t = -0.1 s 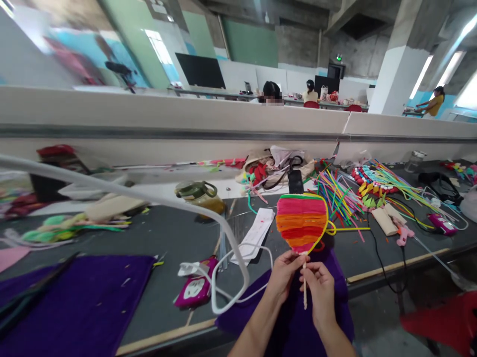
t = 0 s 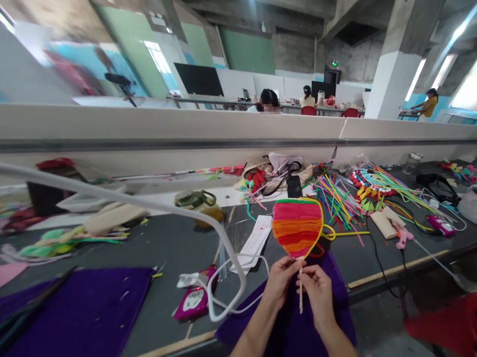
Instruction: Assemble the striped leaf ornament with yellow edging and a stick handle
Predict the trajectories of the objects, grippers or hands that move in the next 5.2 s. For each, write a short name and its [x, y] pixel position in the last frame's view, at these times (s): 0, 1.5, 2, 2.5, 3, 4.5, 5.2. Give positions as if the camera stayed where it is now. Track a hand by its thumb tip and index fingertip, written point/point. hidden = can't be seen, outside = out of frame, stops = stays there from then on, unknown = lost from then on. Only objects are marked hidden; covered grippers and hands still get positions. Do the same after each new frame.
striped leaf ornament on a stick: [297, 227] [282, 229] [268, 237] [270, 243] [275, 234] [297, 241] [297, 244]
yellow pipe cleaner: [350, 234] [350, 234] [350, 234] [350, 234] [350, 235] [345, 222] [344, 228]
right hand: [301, 273]/[300, 275] [289, 292]/[283, 289] [297, 296]/[294, 304] [322, 270]/[322, 276] [333, 235]/[330, 238] [345, 221]/[343, 227] [329, 219]/[331, 226]

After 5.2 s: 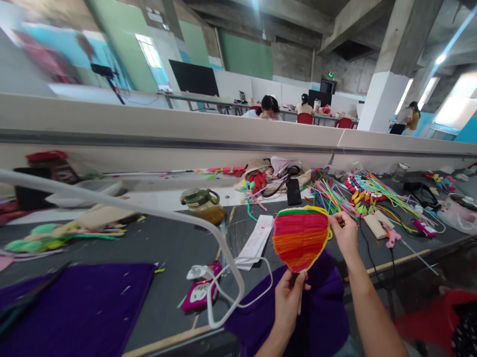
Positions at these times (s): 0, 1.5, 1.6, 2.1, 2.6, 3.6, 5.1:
striped leaf ornament on a stick: [300, 239] [298, 239] [298, 239] [294, 238] [292, 243] [294, 233] [294, 225]
yellow pipe cleaner: [343, 224] [349, 241] [349, 241] [340, 215] [333, 278] [319, 268] [315, 275]
left hand: [306, 272]/[305, 270] [305, 273]/[303, 271] [305, 273]/[303, 270] [303, 270]/[301, 267] [309, 269]/[305, 268] [307, 260]/[302, 259] [307, 255]/[304, 247]
right hand: [330, 216]/[332, 222] [329, 215]/[330, 221] [329, 215]/[330, 220] [339, 225]/[339, 226] [330, 241]/[330, 245] [328, 241]/[331, 239] [310, 260]/[307, 259]

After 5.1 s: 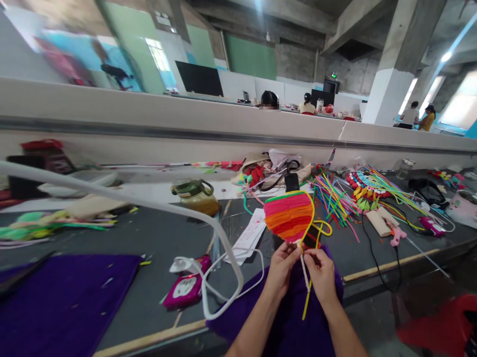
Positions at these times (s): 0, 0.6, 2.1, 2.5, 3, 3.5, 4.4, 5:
striped leaf ornament on a stick: [289, 217] [291, 217] [280, 213] [283, 214] [295, 218] [312, 263] [321, 280] [322, 278]
yellow pipe cleaner: [312, 273] [312, 273] [312, 273] [312, 274] [336, 191] [301, 189] [287, 206] [278, 218]
left hand: [303, 250]/[299, 241] [304, 247]/[300, 241] [294, 240]/[292, 238] [296, 239]/[294, 237] [302, 249]/[302, 244] [301, 310]/[303, 307] [301, 339]/[303, 337] [307, 335]/[309, 330]
right hand: [306, 256]/[303, 255] [303, 256]/[300, 256] [328, 240]/[325, 240] [318, 239]/[312, 238] [344, 213]/[343, 211] [319, 209]/[321, 211] [310, 231]/[311, 229] [309, 236]/[310, 232]

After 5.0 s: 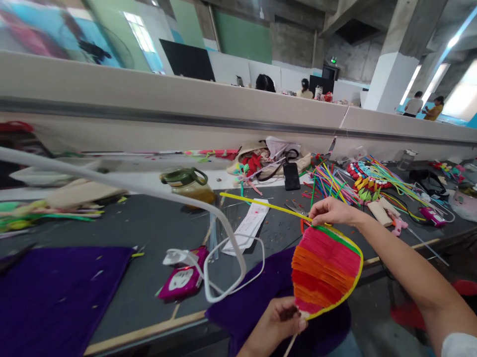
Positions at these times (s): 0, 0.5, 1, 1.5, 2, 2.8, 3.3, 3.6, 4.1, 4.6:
striped leaf ornament on a stick: [325, 270] [325, 249] [323, 237] [318, 237] [318, 237] [311, 236] stops
yellow pipe cleaner: [277, 208] [280, 200] [276, 205] [266, 213] [272, 205] [260, 211] [258, 214] [256, 219] [253, 217] [261, 212]
left hand: [310, 325]/[312, 320] [317, 295]/[317, 291] [326, 278]/[323, 271] [298, 214]/[294, 212] [299, 205]/[298, 207] [292, 208]/[290, 211] [291, 210]/[288, 211] [289, 211]/[286, 212] [286, 213]/[283, 214] [287, 209]/[287, 211]
right hand: [311, 226]/[311, 223] [312, 212]/[312, 212] [307, 207]/[307, 208] [303, 208]/[303, 210] [300, 207]/[298, 208] [316, 208]/[317, 210] [316, 207]/[316, 209] [314, 207]/[315, 211] stops

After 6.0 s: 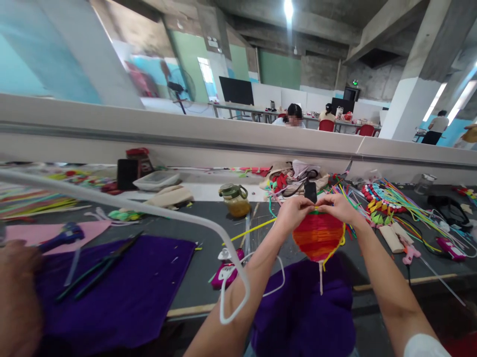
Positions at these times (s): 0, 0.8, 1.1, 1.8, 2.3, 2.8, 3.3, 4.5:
striped leaf ornament on a stick: [318, 234] [313, 237] [314, 237] [314, 239] [315, 239] [318, 239] [319, 238] [330, 236]
yellow pipe cleaner: [270, 221] [258, 236] [282, 222] [307, 214] [309, 214] [310, 214] [305, 215] [316, 213]
left hand: [314, 208]/[317, 209] [309, 212]/[310, 216] [309, 213]/[312, 215] [301, 215]/[310, 216] [303, 216]/[312, 217] [306, 215]/[314, 214] [301, 219]/[308, 217] [314, 213]/[315, 212]
right hand: [317, 209]/[315, 209] [317, 213]/[315, 210] [318, 213]/[316, 212] [317, 214]/[315, 211] [321, 214]/[314, 213] [324, 214]/[317, 214] [325, 214]/[319, 214] [333, 214]/[332, 214]

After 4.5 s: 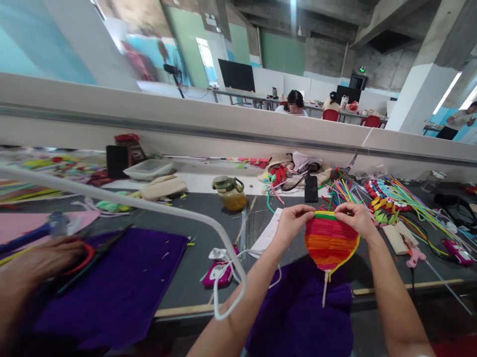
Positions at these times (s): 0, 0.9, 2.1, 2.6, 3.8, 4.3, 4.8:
striped leaf ornament on a stick: [331, 240] [339, 238] [340, 244] [337, 247] [338, 248] stops
yellow pipe cleaner: [316, 213] [313, 233] [310, 227] [309, 231] [306, 236] [305, 234] [308, 239]
left hand: [314, 214]/[315, 212] [330, 207]/[328, 205] [328, 215]/[326, 215] [325, 213]/[324, 215] [322, 223]/[328, 211] [323, 215]/[326, 214] [327, 216]/[326, 217]
right hand: [335, 215]/[335, 215] [353, 216]/[352, 215] [353, 223]/[351, 223] [350, 225]/[348, 227] [355, 224]/[355, 223] [355, 225]/[355, 224] [353, 227]/[353, 228]

